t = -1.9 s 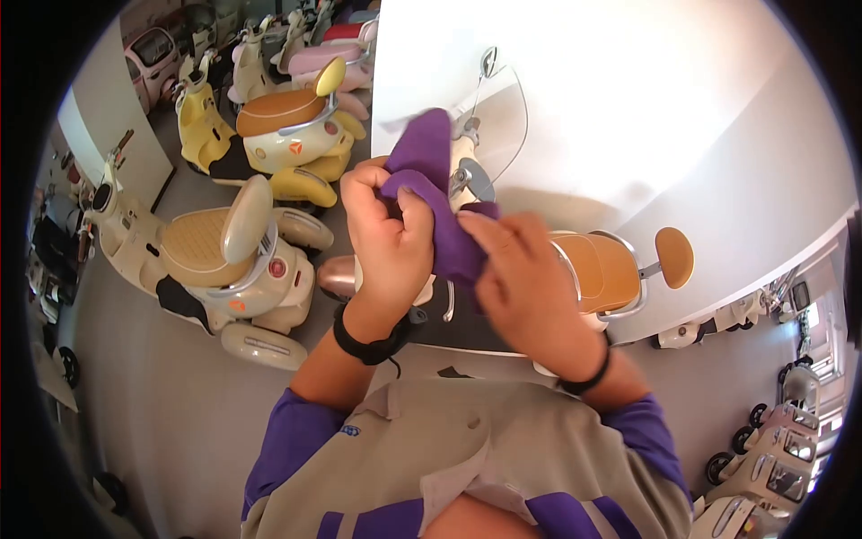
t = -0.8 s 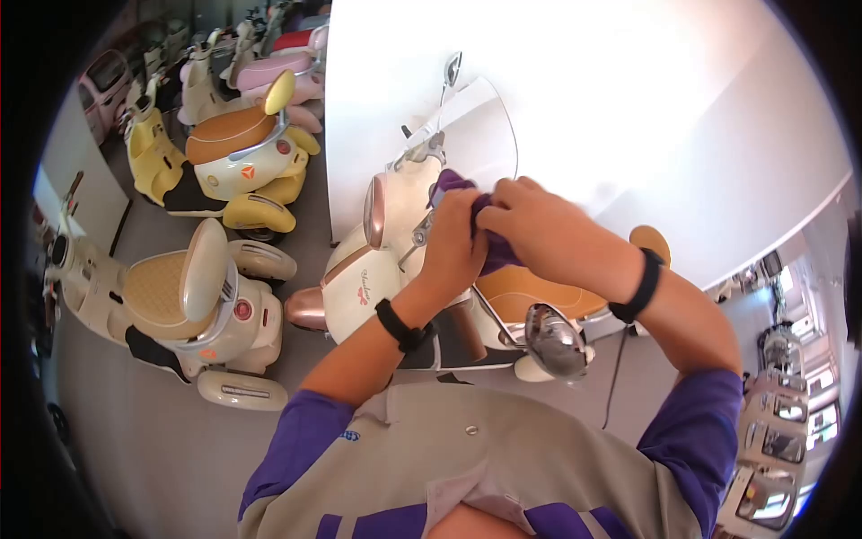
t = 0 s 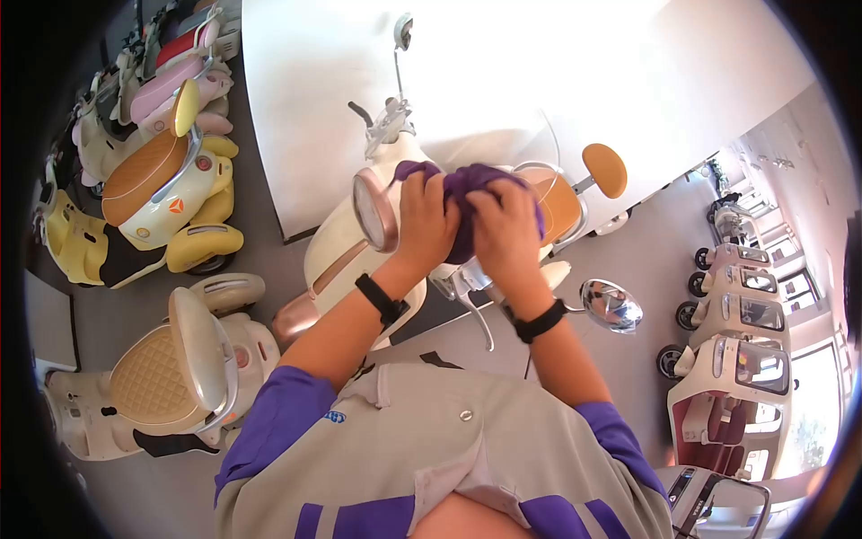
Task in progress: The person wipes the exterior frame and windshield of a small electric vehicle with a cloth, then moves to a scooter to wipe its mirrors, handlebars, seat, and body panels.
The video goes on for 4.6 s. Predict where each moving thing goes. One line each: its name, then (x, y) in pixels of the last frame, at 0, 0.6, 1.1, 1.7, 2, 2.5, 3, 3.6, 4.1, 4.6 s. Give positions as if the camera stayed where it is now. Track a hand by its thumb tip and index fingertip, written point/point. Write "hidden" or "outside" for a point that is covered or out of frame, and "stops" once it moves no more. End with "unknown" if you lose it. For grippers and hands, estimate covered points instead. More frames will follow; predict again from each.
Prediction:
purple cleaning cloth: (466, 199) (472, 173) (501, 181) (526, 143) (455, 192) (445, 151) (411, 144) (389, 137) (383, 147) (384, 211)
left hand: (451, 193)/(443, 171) (461, 166)/(459, 140) (482, 172)/(487, 141) (511, 152)/(515, 118) (433, 199)/(431, 171) (445, 148)/(443, 112) (418, 136)/(412, 105) (392, 123)/(404, 104) (384, 147)/(390, 119) (380, 227)/(388, 194)
right hand: (482, 214)/(475, 191) (487, 174)/(491, 134) (514, 186)/(522, 149) (510, 198)/(534, 154) (460, 228)/(463, 184) (456, 195)/(455, 156) (410, 186)/(411, 145) (396, 161)/(392, 128) (397, 153)/(389, 132) (401, 241)/(386, 220)

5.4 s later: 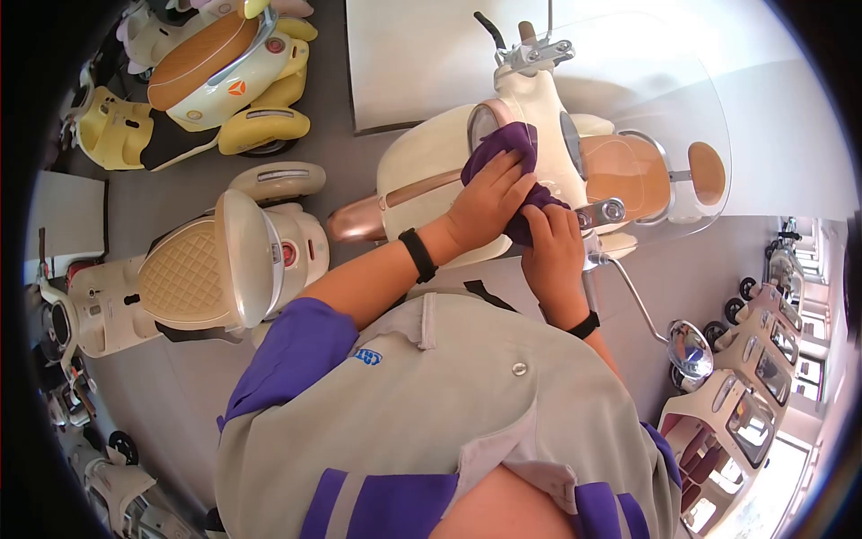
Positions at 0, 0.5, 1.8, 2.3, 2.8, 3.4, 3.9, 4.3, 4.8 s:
purple cleaning cloth: (519, 182) (488, 125) (571, 285) (548, 283) (588, 300) (644, 297) (626, 246) (604, 243) (589, 232)
left hand: (521, 198)/(533, 176) (477, 97)/(485, 95) (560, 282)/(559, 260) (531, 277)/(528, 259) (583, 302)/(579, 295) (640, 310)/(643, 296) (630, 267)/(616, 256) (627, 246)/(622, 238) (603, 230)/(598, 225)
right hand: (535, 232)/(526, 207) (497, 148)/(488, 119) (588, 308)/(589, 295) (568, 313)/(569, 301) (600, 310)/(606, 293) (648, 298)/(649, 285) (645, 228)/(641, 222) (604, 228)/(599, 240) (598, 216)/(587, 240)

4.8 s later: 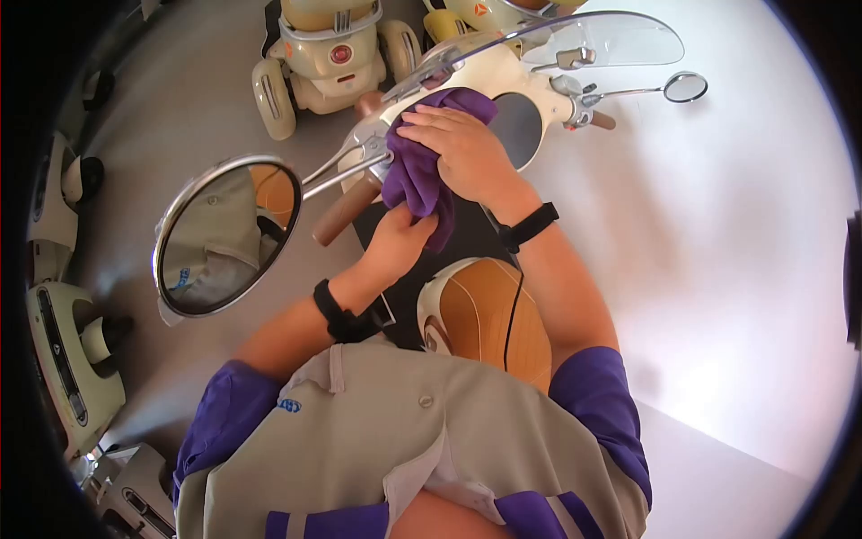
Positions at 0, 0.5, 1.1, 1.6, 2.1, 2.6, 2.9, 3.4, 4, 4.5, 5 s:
purple cleaning cloth: (422, 162) (457, 132) (492, 153) (490, 156) (524, 124) (539, 118) (528, 154) (579, 139) (593, 140) stops
left hand: (435, 212)/(440, 212) (469, 190)/(469, 201) (499, 197)/(500, 195) (480, 208)/(476, 204) (513, 179)/(504, 153) (531, 186)/(527, 166) (520, 201)/(520, 183) (562, 182)/(561, 169) (589, 166)/(589, 158) (585, 160)/(588, 162) (594, 155)/(586, 146)
right hand: (446, 148)/(407, 131) (480, 112)/(456, 93) (507, 165)/(496, 136) (504, 181)/(498, 145) (539, 128)/(546, 98) (550, 125)/(558, 99) (544, 151)/(545, 134) (598, 139)/(601, 120) (600, 137)/(606, 127) (598, 128)/(597, 113) (611, 136)/(605, 130)

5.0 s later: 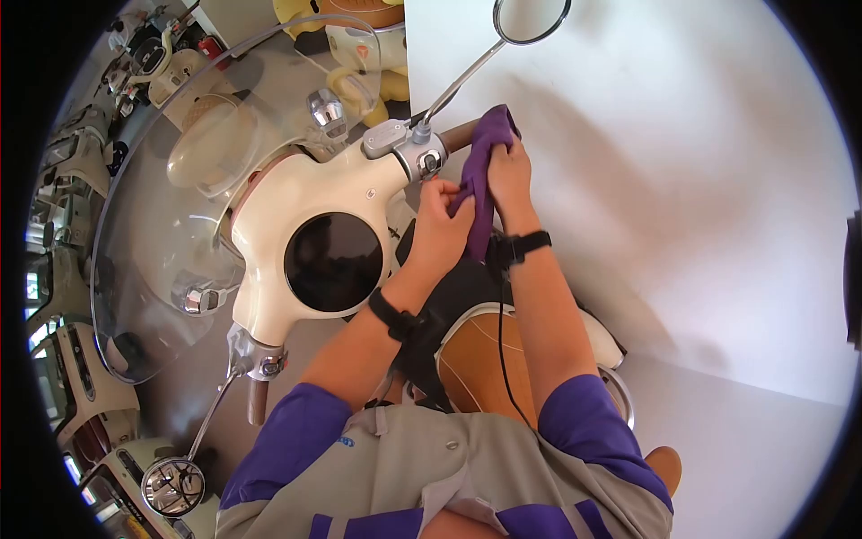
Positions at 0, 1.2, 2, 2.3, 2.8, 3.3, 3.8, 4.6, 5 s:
purple cleaning cloth: (482, 168) (486, 108) (516, 114) (427, 202) (374, 241) (526, 390) (492, 370) (544, 396) (601, 452)
left hand: (472, 197)/(461, 187) (469, 165)/(460, 151) (487, 207)/(484, 181) (448, 277)/(447, 261) (417, 311)/(417, 289) (493, 371)/(502, 365) (468, 359)/(478, 355) (532, 395)/(546, 385) (591, 450)/(602, 447)
right hand: (502, 138)/(497, 132) (505, 71)/(497, 66) (552, 45)/(559, 34) (432, 166)/(432, 147) (367, 275)/(365, 263) (564, 395)/(566, 393) (495, 381)/(507, 369) (545, 408)/(555, 406) (605, 457)/(612, 459)

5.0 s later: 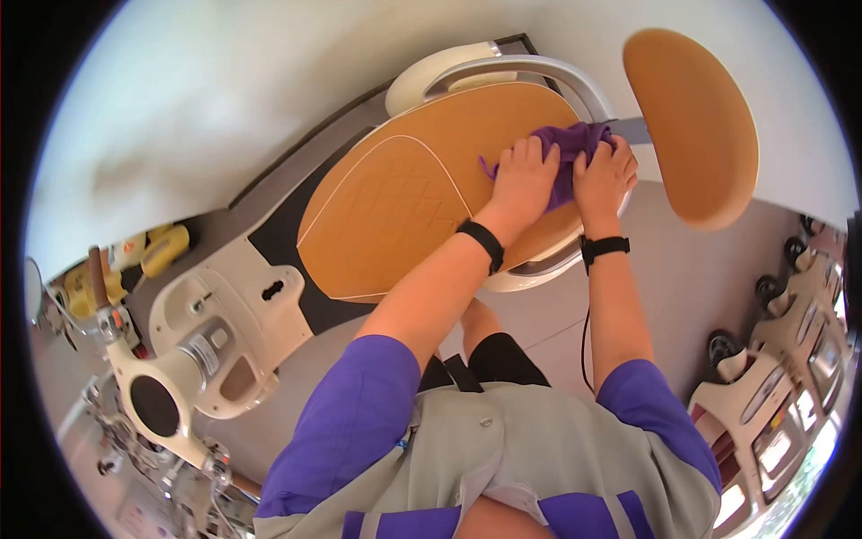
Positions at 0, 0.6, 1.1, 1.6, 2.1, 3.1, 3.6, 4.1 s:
purple cleaning cloth: (566, 155) (323, 218) (442, 148) (375, 171) (487, 92) (513, 92) (354, 165) (390, 128)
left hand: (545, 170)/(554, 148) (313, 237)/(308, 220) (411, 166)/(413, 145) (359, 168)/(361, 154) (460, 129)/(460, 103) (477, 125)/(481, 108) (320, 198)/(321, 187) (366, 161)/(368, 152)
right hand: (582, 152)/(595, 142) (328, 207)/(323, 199) (465, 147)/(466, 138) (378, 136)/(374, 132) (503, 55)/(491, 42) (508, 73)/(512, 55) (330, 145)/(322, 141) (389, 109)/(391, 111)

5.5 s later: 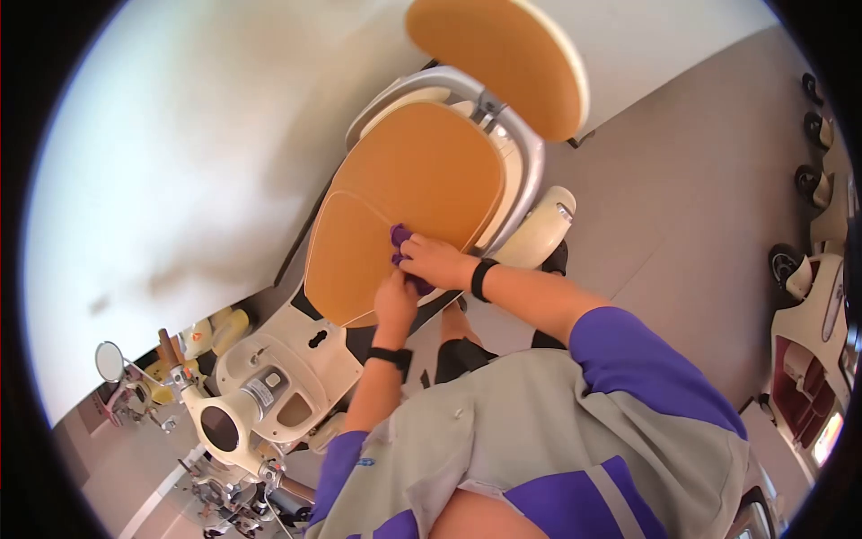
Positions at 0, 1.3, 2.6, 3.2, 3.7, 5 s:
purple cleaning cloth: (407, 256) (539, 172) (515, 23) (547, 34) (567, 161) (517, 202)
left hand: (408, 281)/(406, 274) (532, 208)/(534, 191) (595, 90)/(569, 70) (613, 92)/(589, 54) (584, 195)/(562, 177) (533, 224)/(523, 216)
right hand: (416, 271)/(410, 266) (535, 159)/(541, 144) (509, 6)/(476, 5) outside/(462, 17) (566, 143)/(549, 164) (498, 189)/(488, 190)

